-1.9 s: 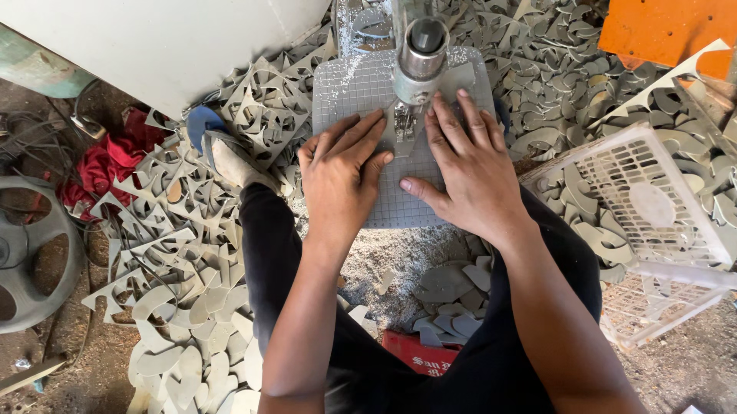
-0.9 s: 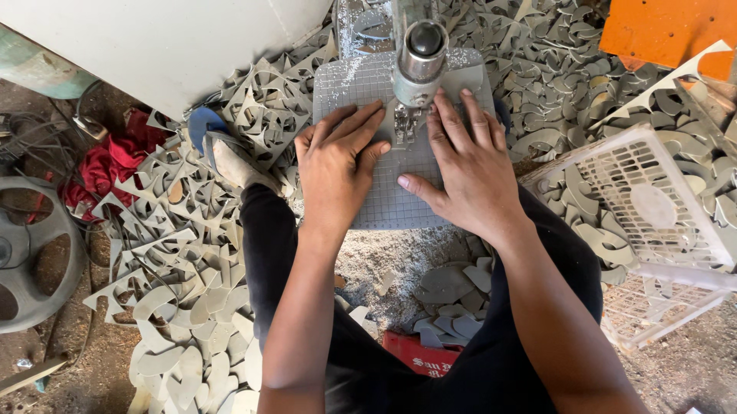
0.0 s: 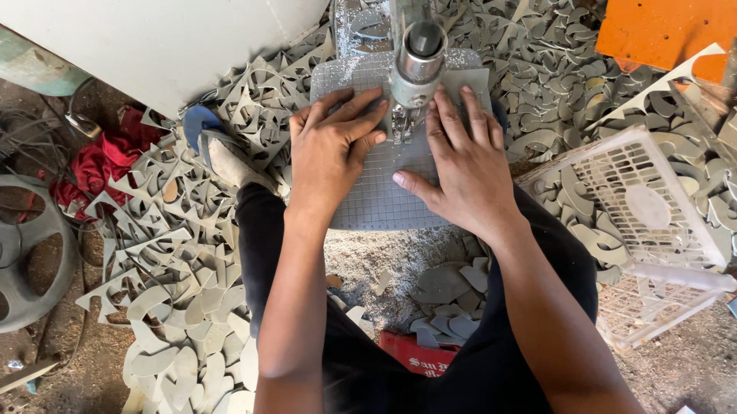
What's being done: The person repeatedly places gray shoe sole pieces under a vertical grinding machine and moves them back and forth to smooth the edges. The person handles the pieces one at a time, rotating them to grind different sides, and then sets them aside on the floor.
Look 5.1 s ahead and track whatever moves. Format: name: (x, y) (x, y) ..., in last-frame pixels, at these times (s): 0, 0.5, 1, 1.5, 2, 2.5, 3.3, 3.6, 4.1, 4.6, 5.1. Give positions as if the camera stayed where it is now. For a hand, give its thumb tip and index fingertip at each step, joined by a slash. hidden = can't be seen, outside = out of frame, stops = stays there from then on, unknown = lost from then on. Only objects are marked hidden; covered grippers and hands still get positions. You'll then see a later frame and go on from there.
gray curved sole piece: (417, 108) (408, 110) (366, 88) (382, 177) (641, 251) hidden hidden hidden hidden hidden hidden
gray curved sole piece: hidden hidden hidden hidden hidden hidden hidden (440, 280) (439, 231) (431, 217) (435, 194)
left hand: (385, 140)/(385, 106) (377, 141)/(377, 108) (369, 163)/(346, 126) (402, 267)/(408, 226) (414, 275)/(427, 257) (412, 275)/(416, 264) (433, 272)/(431, 246) (462, 251)/(442, 237) (403, 209)/(392, 206) (399, 191)/(396, 177) (425, 219)/(399, 176)
right hand: (399, 178)/(437, 115) (388, 178)/(425, 114) (428, 184)/(467, 128) (417, 252)/(411, 215) (637, 297)/(671, 252) (484, 160)/(504, 115) (476, 169)/(490, 128) (475, 165)/(498, 124) (503, 220)/(505, 188) (451, 249)/(457, 203) (465, 220)/(467, 182)

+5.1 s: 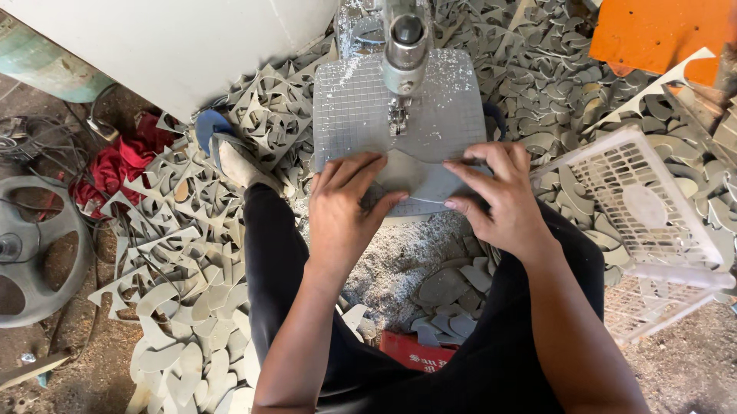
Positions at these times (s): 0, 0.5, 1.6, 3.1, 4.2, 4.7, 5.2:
gray curved sole piece: (417, 178) (416, 163) (415, 160) (408, 154) (407, 150) stops
left hand: (406, 200)/(382, 159) (403, 182)/(384, 146) (409, 182)/(383, 141) (420, 175)/(377, 118) (408, 162)/(383, 99) (404, 168)/(377, 122) (403, 161)/(378, 115)
right hand: (446, 204)/(448, 168) (445, 189)/(450, 153) (442, 183)/(449, 149) (428, 185)/(442, 154) (413, 182)/(439, 159) (412, 177)/(438, 156) (405, 175)/(431, 153)

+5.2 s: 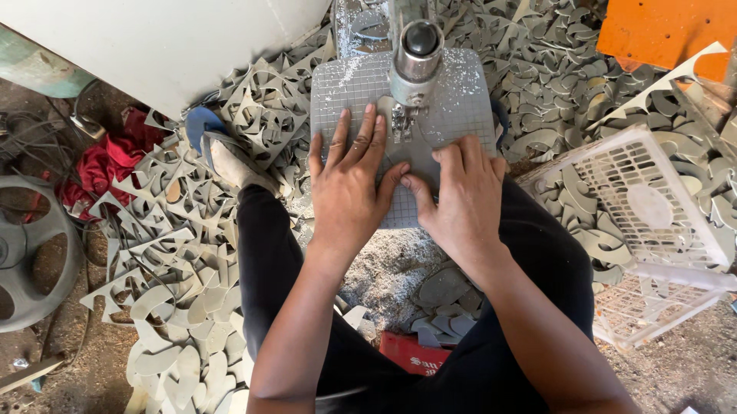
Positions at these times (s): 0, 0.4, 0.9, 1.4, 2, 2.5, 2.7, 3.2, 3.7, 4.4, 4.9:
gray curved sole piece: (411, 152) (410, 151) (411, 150) (411, 158) (408, 152) (406, 152) (405, 154) (401, 153) (399, 149) (398, 135) (399, 126)
left hand: (406, 166)/(379, 118) (402, 162)/(381, 111) (398, 159)/(388, 105) (401, 155)/(389, 101) (396, 147)/(374, 92) (406, 183)/(382, 140) (407, 190)/(380, 136) (414, 207)/(377, 130) (408, 192)/(378, 127) (381, 170)/(374, 121) (377, 159)/(372, 121)
right hand: (408, 181)/(435, 159) (405, 177)/(437, 157) (396, 174)/(432, 160) (425, 213)/(438, 171) (411, 215)/(438, 141) (401, 212)/(438, 114) (399, 211)/(437, 118) (400, 215)/(439, 125) (406, 209)/(441, 121) (411, 206)/(443, 131) (413, 205)/(442, 137)

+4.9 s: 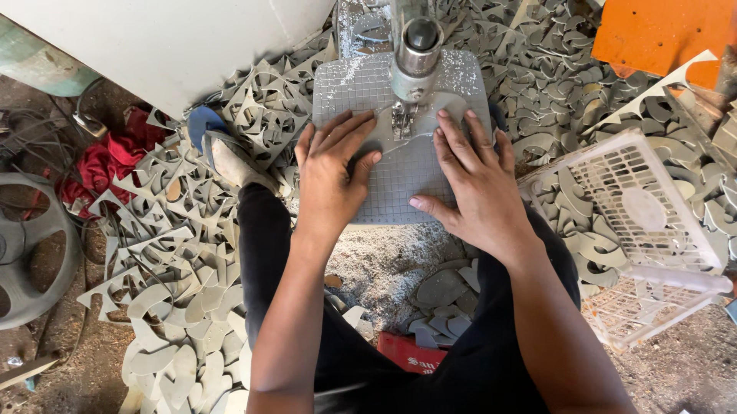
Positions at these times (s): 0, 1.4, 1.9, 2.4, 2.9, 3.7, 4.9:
gray curved sole piece: (401, 124) (415, 113) (366, 88) (358, 184) (671, 219) hidden hidden
left hand: (379, 156)/(374, 119) (375, 117)/(368, 96) (360, 125)/(337, 94) (316, 233)/(311, 230) (399, 262)/(406, 231) (420, 223)/(413, 198) (399, 198)/(384, 165)
right hand: (413, 202)/(442, 136) (418, 196)/(431, 145) (456, 175)/(472, 131) (488, 198)/(491, 164) (723, 272)/outside (429, 234)/(434, 217) (449, 208)/(448, 170)

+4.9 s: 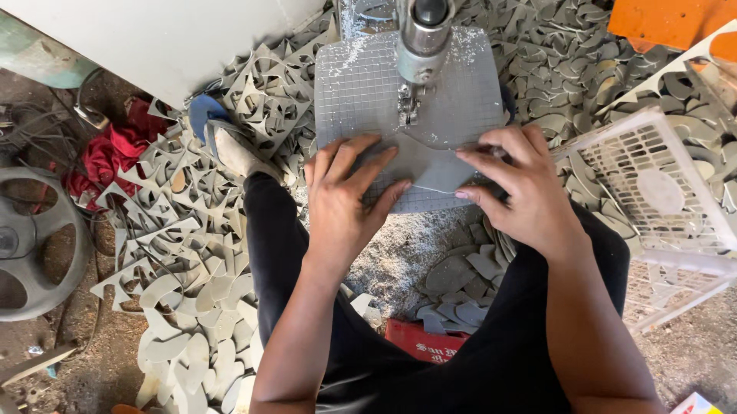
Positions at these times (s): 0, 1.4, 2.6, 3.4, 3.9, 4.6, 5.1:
gray curved sole piece: (423, 164) (424, 151) (419, 144) (417, 139) (416, 134) stops
left hand: (406, 186)/(391, 152) (422, 173)/(392, 129) (425, 161)/(384, 104) (420, 151)/(390, 88) (416, 144)/(390, 81) (404, 153)/(383, 111) (406, 146)/(384, 102)
right hand: (458, 195)/(457, 156) (452, 179)/(466, 150) (442, 176)/(458, 147) (434, 174)/(456, 148) (429, 168)/(451, 143) (422, 163)/(446, 137) (415, 160)/(443, 140)

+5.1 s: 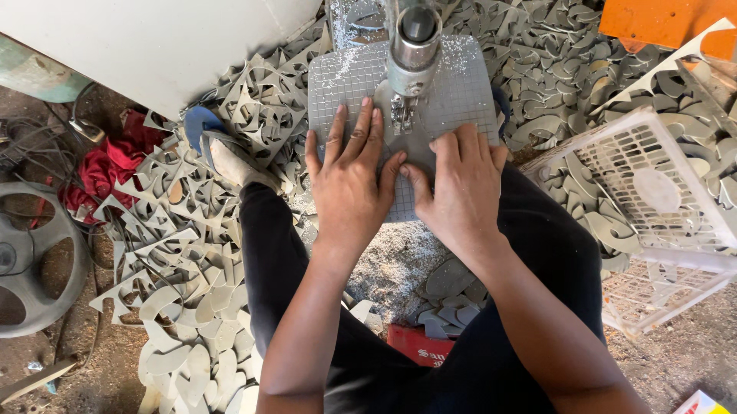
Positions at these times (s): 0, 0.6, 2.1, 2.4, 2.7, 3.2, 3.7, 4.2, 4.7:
gray curved sole piece: (410, 140) (410, 140) (404, 147) (401, 143) (399, 138) (398, 125) (396, 116) (401, 114) (410, 111)
left hand: (399, 155)/(376, 113) (396, 146)/(383, 97) (418, 188)/(379, 118) (398, 181)/(378, 121) (392, 176)/(377, 122) (376, 163)/(373, 121) (369, 147)/(356, 115) (369, 133)/(352, 108) (368, 122)/(351, 83)
right hand: (409, 169)/(436, 149) (397, 163)/(426, 150) (440, 148)/(429, 115) (440, 149)/(431, 119) (440, 149)/(430, 119) (440, 156)/(430, 127) (436, 163)/(426, 133) stops

